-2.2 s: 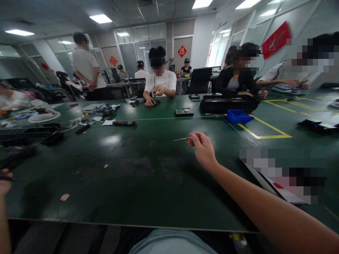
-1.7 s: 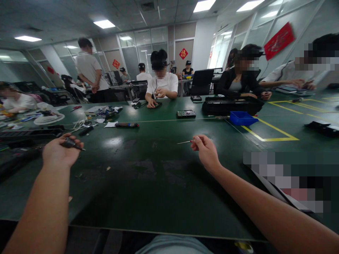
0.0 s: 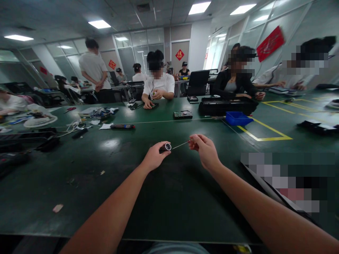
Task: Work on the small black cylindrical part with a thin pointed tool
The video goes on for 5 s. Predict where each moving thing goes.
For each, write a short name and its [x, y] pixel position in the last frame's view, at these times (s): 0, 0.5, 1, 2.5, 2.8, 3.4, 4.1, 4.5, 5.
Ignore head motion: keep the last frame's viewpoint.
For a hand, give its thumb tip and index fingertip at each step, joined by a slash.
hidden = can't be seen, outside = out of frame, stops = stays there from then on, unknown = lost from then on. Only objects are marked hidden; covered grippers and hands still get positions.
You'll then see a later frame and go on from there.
thin pointed metal tool: [185, 143] [183, 147] [182, 149] [184, 147] [186, 147] [185, 147] [183, 151] stops
black cylindrical part: [165, 147] [167, 151] [167, 152] [168, 151] [169, 153] stops
left hand: [170, 152]/[171, 143] [171, 156]/[173, 147] [172, 157]/[173, 148] [173, 156]/[175, 147] [173, 158]/[177, 149] stops
right hand: [192, 135]/[190, 139] [190, 140]/[188, 143] [186, 144]/[189, 151] [193, 140]/[189, 142] [194, 138]/[191, 144] [193, 140]/[190, 142] [188, 144]/[185, 149] [190, 144]/[187, 144] [193, 139]/[191, 145]

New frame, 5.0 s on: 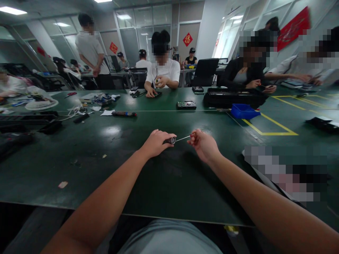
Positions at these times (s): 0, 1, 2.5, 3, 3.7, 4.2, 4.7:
thin pointed metal tool: [186, 138] [185, 137] [185, 136] [186, 138] [186, 136] [189, 135] [193, 132]
black cylindrical part: [170, 141] [170, 143] [170, 140] [169, 141] [171, 140] [166, 136] [177, 143]
left hand: [173, 146]/[177, 137] [175, 147]/[177, 137] [174, 146]/[175, 137] [173, 147]/[176, 138] [174, 145]/[178, 136] [171, 141]/[171, 134] [181, 148]/[180, 143]
right hand: [196, 127]/[194, 134] [193, 131]/[190, 133] [188, 131]/[189, 137] [192, 131]/[188, 132] [196, 127]/[192, 132] [201, 126]/[197, 130] [206, 123]/[202, 128]

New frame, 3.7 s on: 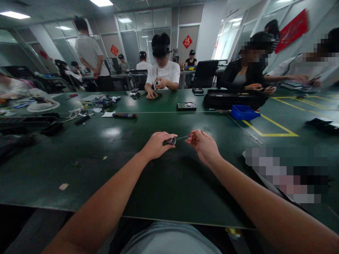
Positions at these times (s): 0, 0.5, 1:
thin pointed metal tool: [186, 137] [189, 136] [192, 133]
black cylindrical part: [171, 141] [166, 138] [177, 144]
left hand: [174, 147]/[177, 137] [171, 142]/[171, 136] [181, 149]/[180, 145]
right hand: [196, 128]/[192, 134] [200, 127]/[197, 131] [205, 124]/[202, 129]

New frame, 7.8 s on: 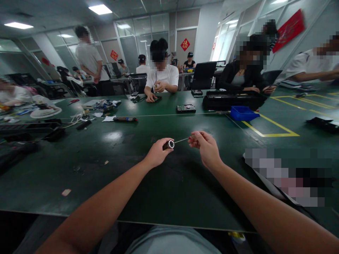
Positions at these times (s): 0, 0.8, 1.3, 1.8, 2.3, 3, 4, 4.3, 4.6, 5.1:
right hand: [195, 132]/[192, 134] [192, 132]/[189, 135] [193, 131]/[190, 134] [191, 132]/[188, 136] [187, 137]/[187, 137] [189, 134]/[185, 135] [195, 130]/[192, 136] [196, 131]/[192, 135] [191, 135]/[188, 138] [188, 138]/[186, 139]

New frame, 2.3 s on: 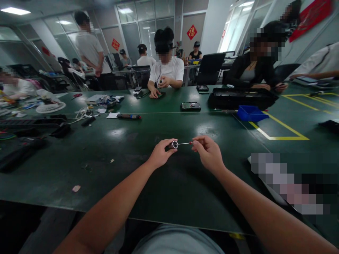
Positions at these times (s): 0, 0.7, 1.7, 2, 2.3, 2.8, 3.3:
black cylindrical part: [172, 145] [173, 147] [174, 147] [173, 148] [174, 150] [174, 149] [165, 141]
left hand: [176, 150]/[178, 140] [177, 152]/[179, 142] [177, 152]/[180, 143] [177, 153]/[179, 143] [177, 154]/[180, 144] [177, 153]/[179, 145] [172, 139]/[171, 140]
right hand: [193, 141]/[192, 141] [196, 139]/[191, 139] [202, 134]/[198, 140] [202, 136]/[198, 139] [197, 140]/[194, 142] [195, 142]/[192, 143] [199, 140]/[196, 142]

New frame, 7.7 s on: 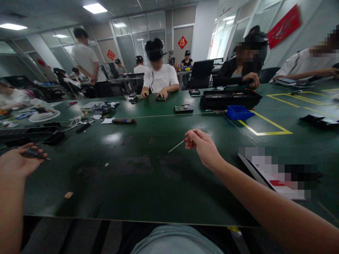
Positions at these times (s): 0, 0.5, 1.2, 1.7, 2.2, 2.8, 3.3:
thin pointed metal tool: [181, 143] [187, 141] [185, 141] [182, 144] [183, 144] [183, 145] [184, 143]
black cylindrical part: [32, 152] [124, 139] [166, 147] [167, 146] stops
left hand: [32, 152]/[35, 149] [125, 135]/[129, 129] [169, 151]/[172, 142] [172, 151]/[173, 141] [172, 152]/[173, 143] stops
right hand: [188, 131]/[186, 136] [193, 132]/[192, 137] [195, 133]/[192, 136] [187, 138]/[186, 139] [187, 139]/[185, 143] [188, 140]/[187, 139] [192, 133]/[190, 139]

